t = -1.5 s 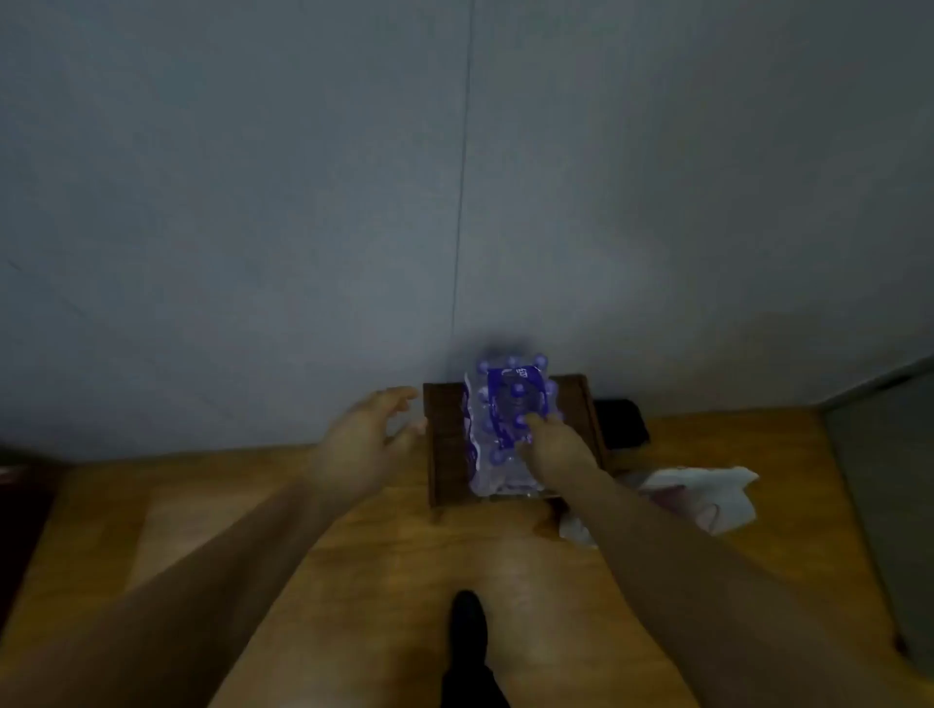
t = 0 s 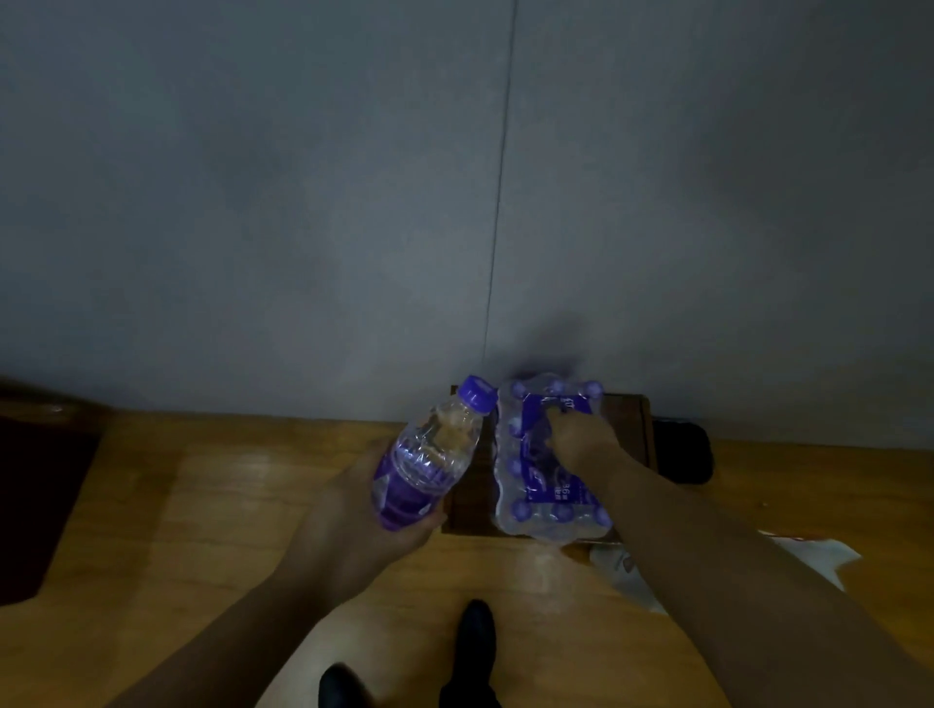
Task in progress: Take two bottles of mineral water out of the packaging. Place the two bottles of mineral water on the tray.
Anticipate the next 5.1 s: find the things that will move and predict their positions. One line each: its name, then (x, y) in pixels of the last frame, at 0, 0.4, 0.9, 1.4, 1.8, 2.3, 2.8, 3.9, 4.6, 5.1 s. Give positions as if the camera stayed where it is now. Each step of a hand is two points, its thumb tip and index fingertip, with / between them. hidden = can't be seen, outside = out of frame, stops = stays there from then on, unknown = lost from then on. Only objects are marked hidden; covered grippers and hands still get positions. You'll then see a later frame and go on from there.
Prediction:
water bottle with purple label: (420, 467) (390, 475) (256, 579) hidden hidden hidden hidden outside outside outside
water bottle with purple label: hidden (555, 428) (443, 568) hidden hidden hidden hidden hidden outside outside
left hand: (445, 528)/(426, 449) (419, 532)/(389, 453) (309, 669)/(279, 531) unknown
right hand: (551, 427)/(555, 418) (564, 421)/(576, 408) (500, 314)/(469, 365) unknown

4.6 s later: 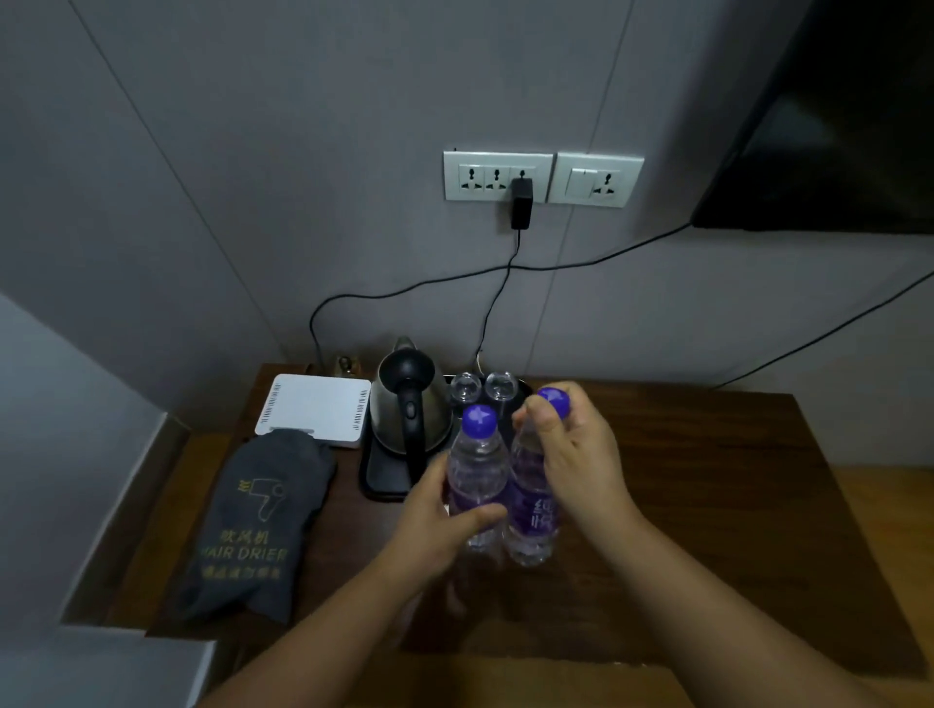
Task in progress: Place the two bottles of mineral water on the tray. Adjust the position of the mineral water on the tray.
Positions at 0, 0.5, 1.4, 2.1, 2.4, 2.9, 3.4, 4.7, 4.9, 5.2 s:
water bottle with purple label: (477, 485) (473, 411) (476, 405) (480, 408) (481, 406) (480, 401) stops
water bottle with purple label: (536, 486) (504, 417) (513, 405) (517, 408) (515, 405) (514, 398) stops
left hand: (501, 514)/(477, 453) (489, 431)/(470, 397) (488, 438)/(477, 412) (498, 442)/(474, 419) (491, 442)/(477, 413) (487, 437)/(473, 411) (487, 435)/(471, 408) (488, 434)/(467, 415) stops
right hand: (533, 392)/(527, 409) (501, 377)/(507, 381) (505, 436)/(517, 407) (495, 441)/(517, 408) (501, 435)/(517, 402) (495, 434)/(515, 405) stops

